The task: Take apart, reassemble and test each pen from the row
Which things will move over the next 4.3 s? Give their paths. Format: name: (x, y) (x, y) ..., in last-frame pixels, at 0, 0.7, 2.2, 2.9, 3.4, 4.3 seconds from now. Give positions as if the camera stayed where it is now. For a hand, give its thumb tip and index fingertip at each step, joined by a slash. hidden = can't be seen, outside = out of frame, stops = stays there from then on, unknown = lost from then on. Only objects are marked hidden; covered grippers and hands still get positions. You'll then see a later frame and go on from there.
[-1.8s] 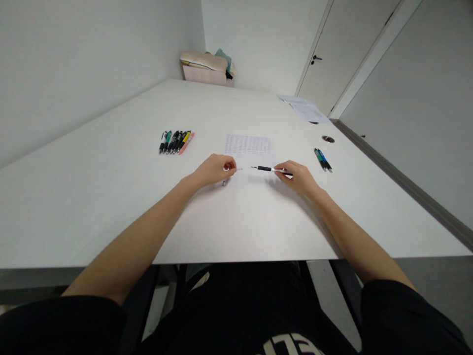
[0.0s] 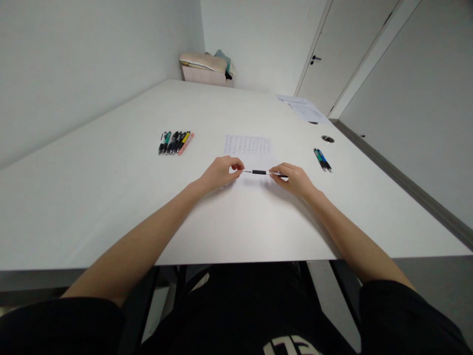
silver pen tip cone: (224, 185) (224, 185) (224, 185) (224, 185) (224, 184) (231, 162)
left hand: (240, 172)/(242, 171) (242, 171)/(245, 169) (247, 174)/(248, 172) (239, 168)/(239, 166) (225, 189)/(227, 183) (233, 165)/(230, 163)

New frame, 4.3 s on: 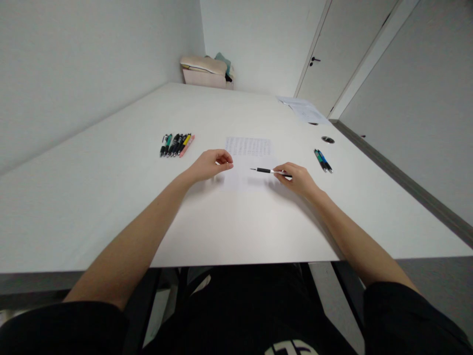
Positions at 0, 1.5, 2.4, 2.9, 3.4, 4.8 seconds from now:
silver pen tip cone: (231, 164) (249, 173) (250, 173) hidden hidden hidden
left hand: (234, 167)/(231, 165) (250, 175)/(248, 172) (251, 176)/(249, 173) (252, 178)/(251, 174) (252, 178)/(251, 175) (255, 181)/(253, 178)

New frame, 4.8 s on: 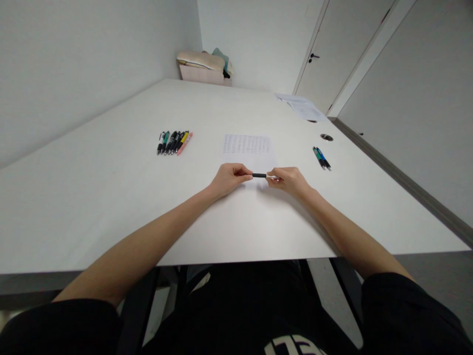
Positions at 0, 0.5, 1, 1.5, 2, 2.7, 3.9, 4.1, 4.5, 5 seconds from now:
left hand: (254, 178)/(252, 176) (252, 175)/(251, 173) (250, 174)/(251, 170) (251, 169)/(249, 171) (251, 172)/(249, 174) stops

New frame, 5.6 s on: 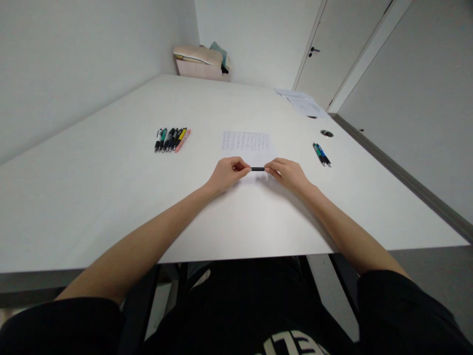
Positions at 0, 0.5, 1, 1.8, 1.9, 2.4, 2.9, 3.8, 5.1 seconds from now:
white pen with black grip: (266, 170) (271, 154) (281, 159) stops
left hand: (250, 170)/(248, 171) (251, 164)/(248, 165) (250, 165)/(257, 171) stops
right hand: (266, 169)/(264, 169) (302, 134)/(274, 143) (316, 141)/(297, 157) (307, 144)/(297, 160) (307, 143)/(296, 159) (307, 146)/(296, 158) (305, 149)/(296, 159) (302, 151)/(295, 160) (302, 152)/(295, 160)

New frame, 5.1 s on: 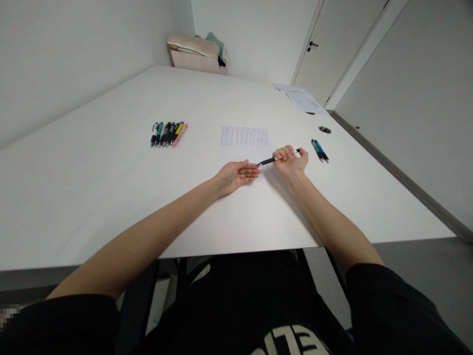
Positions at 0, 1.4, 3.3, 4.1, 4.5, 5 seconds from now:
white pen with black grip: (279, 157) (279, 155) (285, 129) (276, 131) stops
left hand: (248, 162)/(257, 168) (249, 161)/(257, 167) (252, 171)/(256, 170) stops
right hand: (301, 147)/(295, 155) (305, 144)/(295, 152) (270, 139)/(271, 141) (265, 140)/(266, 140) stops

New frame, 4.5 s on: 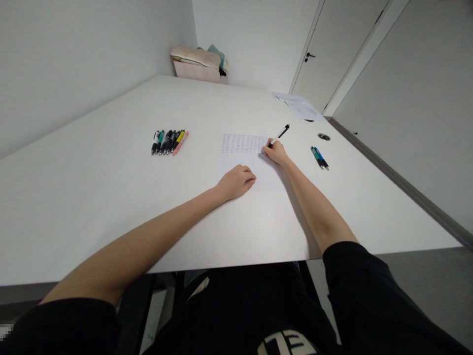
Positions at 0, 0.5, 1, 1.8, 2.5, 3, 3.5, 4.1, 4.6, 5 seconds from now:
white pen with black grip: (276, 139) (276, 139) (279, 138) (278, 140) (277, 139) (277, 138) (297, 143) (286, 161) (280, 161) (276, 163)
left hand: (254, 181)/(257, 181) (254, 181)/(256, 181) (253, 181)/(255, 181) (253, 181)/(256, 181) (253, 181)/(256, 181) (253, 181)/(256, 181) (254, 182)/(255, 181) (255, 175)/(254, 171) (260, 169)/(260, 169) (257, 168)/(257, 170)
right hand: (264, 148)/(266, 149) (264, 149)/(266, 148) (266, 148)/(268, 148) (265, 148)/(267, 148) (266, 148)/(268, 148) (266, 147)/(269, 147) (279, 138)/(284, 143) (267, 156)/(273, 165) (260, 159)/(267, 169) (305, 151)/(287, 153)

